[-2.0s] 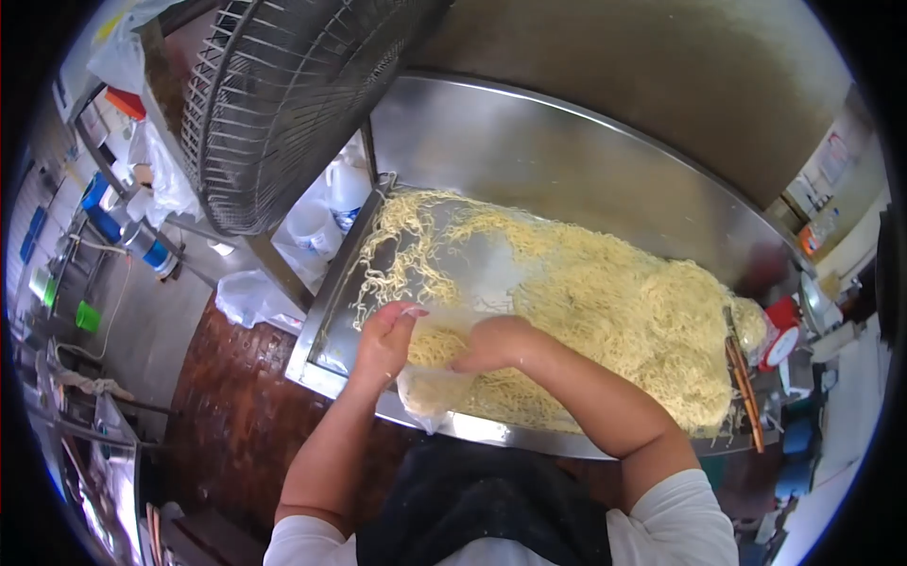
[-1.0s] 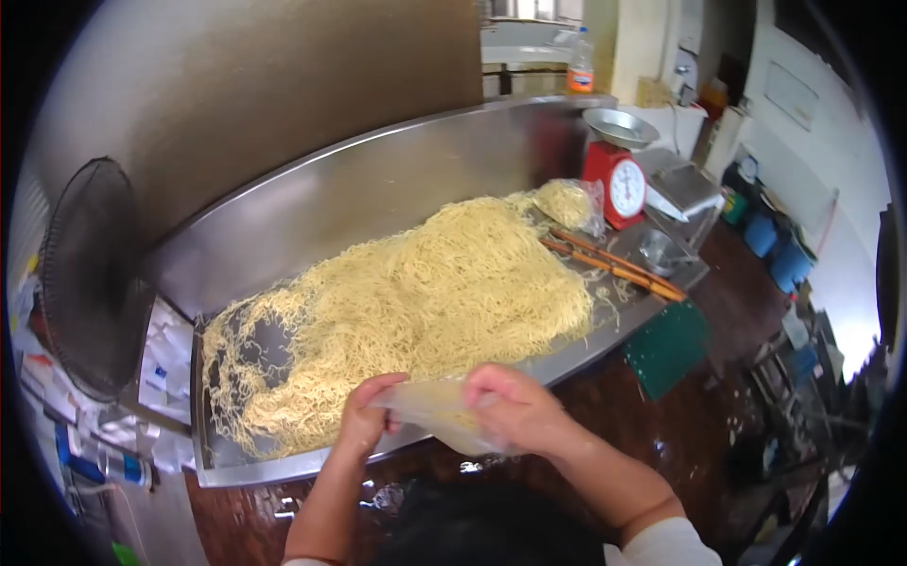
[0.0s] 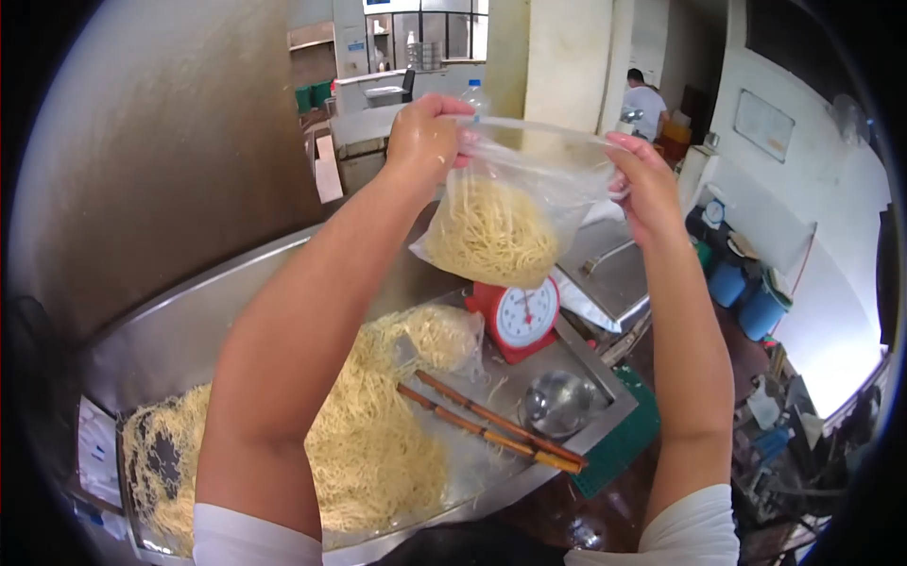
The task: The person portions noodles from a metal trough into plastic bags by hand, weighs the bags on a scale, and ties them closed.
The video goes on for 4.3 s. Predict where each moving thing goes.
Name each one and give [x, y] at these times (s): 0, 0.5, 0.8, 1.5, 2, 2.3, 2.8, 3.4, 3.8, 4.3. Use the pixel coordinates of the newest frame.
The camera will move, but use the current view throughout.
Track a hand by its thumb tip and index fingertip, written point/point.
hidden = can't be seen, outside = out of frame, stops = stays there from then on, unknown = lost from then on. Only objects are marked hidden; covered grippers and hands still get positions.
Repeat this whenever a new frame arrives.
clear plastic bag of noodles: [503, 212] [521, 225] [511, 217] stops
large pile of yellow noodles: [340, 432] [340, 432] [302, 451] [288, 441] [283, 456] [299, 469] [273, 454] [281, 449] stops
left hand: [457, 126]/[470, 116] [461, 257]/[438, 214] [239, 445]/[214, 436] [216, 476]/[204, 477] [213, 417]/[207, 417] [248, 442]/[246, 438] [257, 500]/[250, 479] [233, 471]/[228, 456] [247, 472]/[244, 447] [343, 352]/[331, 346]
right hand: [612, 152]/[607, 143] [589, 168]/[597, 152] [391, 387]/[392, 380] [255, 462]/[257, 438] [293, 427]/[300, 419] [348, 432]/[356, 420] [297, 487]/[302, 474] [334, 462]/[338, 457] [439, 398]/[438, 388] [582, 214]/[576, 212]

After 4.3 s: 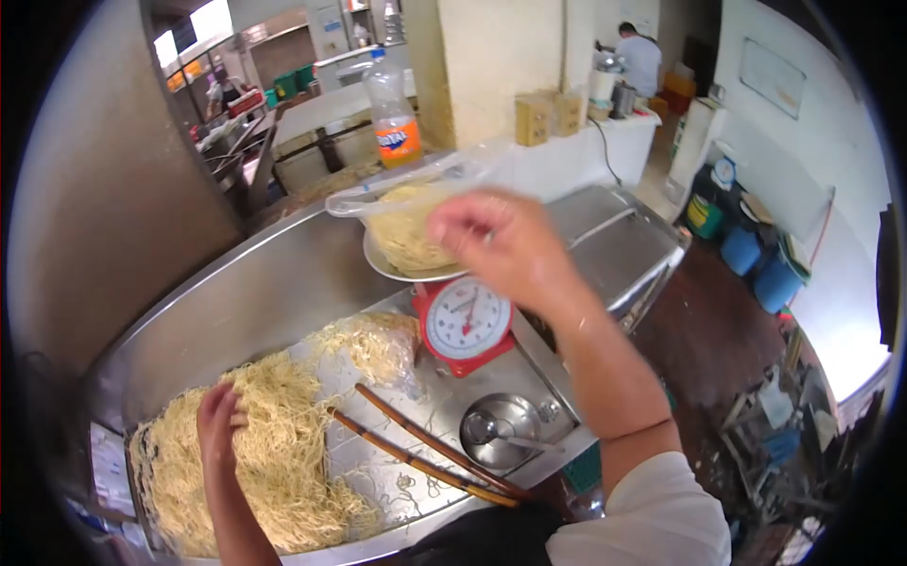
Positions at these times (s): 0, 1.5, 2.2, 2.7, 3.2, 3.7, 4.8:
clear plastic bag of noodles: [408, 224] [424, 215] [427, 220] [427, 220] [427, 220] [434, 222] [408, 206]
small pinch of noodle strands: hidden hidden hidden hidden [409, 155] [384, 30] hidden
left hand: [231, 395]/[230, 386] [393, 13]/[414, 40] [227, 67]/[241, 83] [193, 446]/[183, 433] [277, 228]/[271, 200] [412, 33]/[424, 38] [254, 475]/[236, 460]
right hand: [442, 231]/[441, 226] [389, 181]/[397, 177] [386, 132]/[384, 135] [423, 194]/[420, 190] [414, 125]/[411, 122] [397, 169]/[395, 158] [416, 94]/[404, 94]

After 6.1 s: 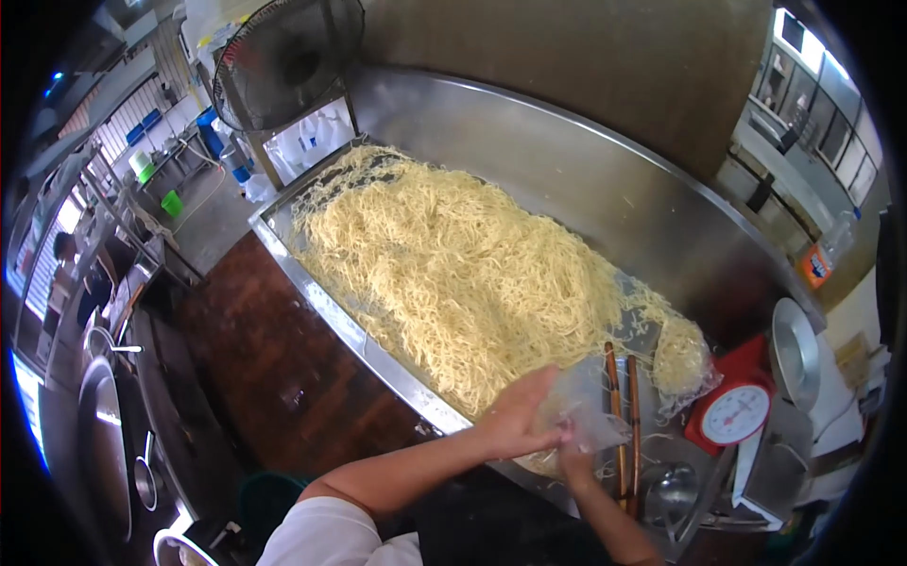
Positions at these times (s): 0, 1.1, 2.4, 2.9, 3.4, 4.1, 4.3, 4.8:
clear plastic bag of noodles: [570, 424] [546, 448] [549, 448] [560, 440] [557, 439] [566, 447] [566, 455] outside
left hand: [564, 423]/[561, 383] [563, 425]/[562, 406] [566, 420]/[566, 414] [566, 413]/[572, 407] [562, 422]/[570, 415] [571, 435]/[561, 445] [563, 440]/[566, 422] [401, 526]/[403, 532]
right hand: [563, 425]/[564, 418] [590, 407]/[582, 414] [575, 424]/[571, 433] [578, 413]/[578, 407] [568, 423]/[594, 398] [575, 442]/[572, 431] [579, 444]/[575, 438] [446, 501]/[446, 500]

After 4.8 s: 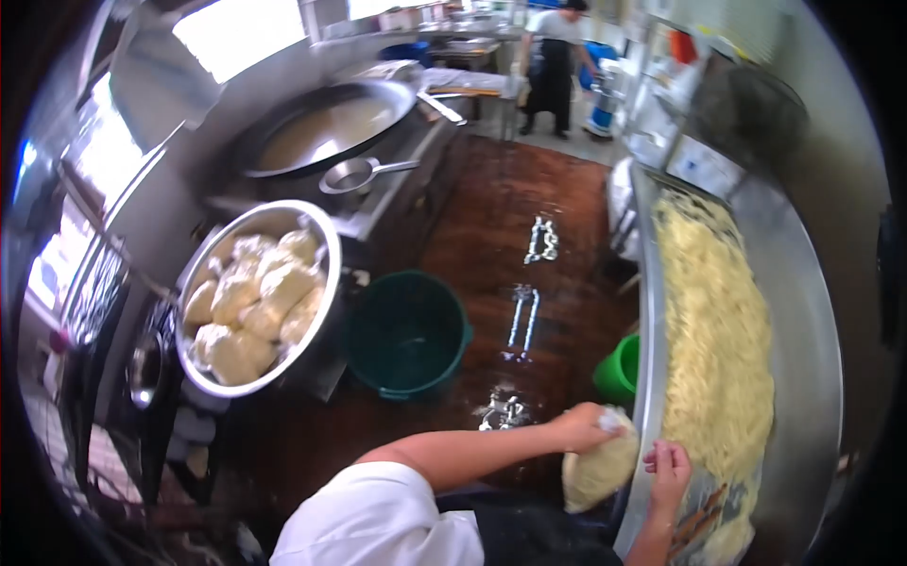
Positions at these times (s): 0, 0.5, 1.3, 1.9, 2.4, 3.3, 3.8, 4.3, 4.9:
clear plastic bag of noodles: [598, 461] [251, 269] hidden hidden hidden hidden hidden hidden hidden
clear plastic bag: hidden hidden hidden hidden hidden [671, 112] [705, 212] [675, 159] [672, 170]
left hand: [625, 431]/[599, 437] [369, 297]/[359, 264] [585, 248]/[588, 240] [670, 72]/[668, 68] [690, 81]/[689, 64] [661, 96]/[667, 103] [686, 195]/[703, 196] [670, 136]/[669, 137] [666, 152]/[665, 154]
right hand: [661, 445]/[655, 445] [498, 373]/[500, 371] [613, 281]/[612, 285] [678, 235]/[675, 240] [674, 233]/[673, 238] [672, 175]/[686, 181] [696, 202]/[693, 204] [683, 246]/[700, 237] [732, 217]/[740, 223]

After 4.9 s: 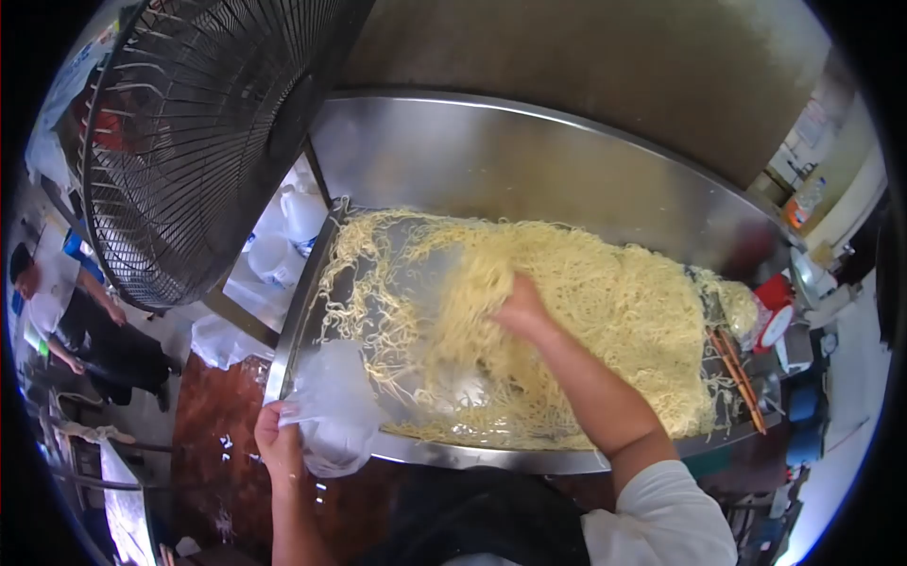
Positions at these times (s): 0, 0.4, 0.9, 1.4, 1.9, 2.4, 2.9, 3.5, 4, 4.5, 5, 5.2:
clear plastic bag: [335, 408] [378, 409] [395, 396] [460, 314] [636, 285] [526, 321] [397, 413] [415, 423] [382, 414] [393, 412] [453, 421] [452, 418]
handful of yellow noodles: [475, 304] [671, 106] [749, 127] [558, 359] [583, 344] [506, 314] [431, 405] [465, 392] [401, 401] [406, 402] [452, 372] [442, 388]
left hand: [292, 410]/[295, 411] [325, 379]/[327, 381] [337, 348]/[343, 349] [390, 244]/[396, 248] [592, 295]/[584, 265] [509, 344]/[512, 322] [339, 377]/[345, 356] [419, 388]/[410, 368] [352, 396]/[346, 382] [371, 417]/[368, 382] [452, 377]/[447, 360] [431, 399]/[423, 368]
right hand: [473, 304]/[477, 278] outside unknown

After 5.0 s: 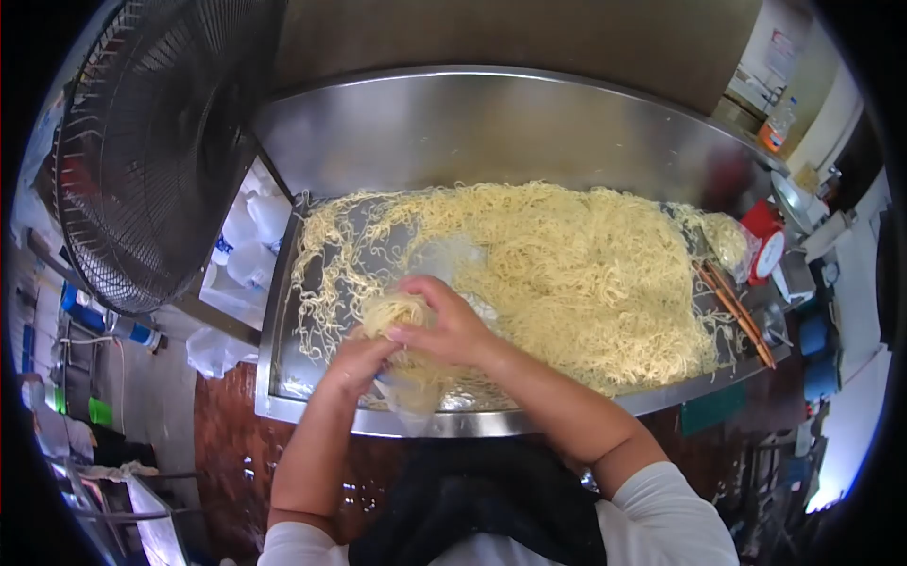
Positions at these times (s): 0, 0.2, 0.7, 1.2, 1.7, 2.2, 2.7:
clear plastic bag: [411, 382] [419, 382] [432, 398] [413, 386] [400, 399] [399, 371] [418, 379]
handful of yellow noodles: [402, 333] [404, 353] [429, 380] [412, 374] [400, 394] [401, 366] [419, 369]
left hand: [403, 338]/[402, 324] [389, 363]/[380, 334] [427, 371]/[425, 356] [373, 400]/[372, 367] [357, 346]/[365, 327] [344, 326]/[353, 315] [428, 373]/[409, 376]
right hand: [398, 328]/[403, 291] [427, 375]/[435, 334] [430, 374]/[434, 360] [513, 309]/[519, 279] [387, 373]/[378, 367] [435, 374]/[428, 351] [475, 362]/[480, 357]

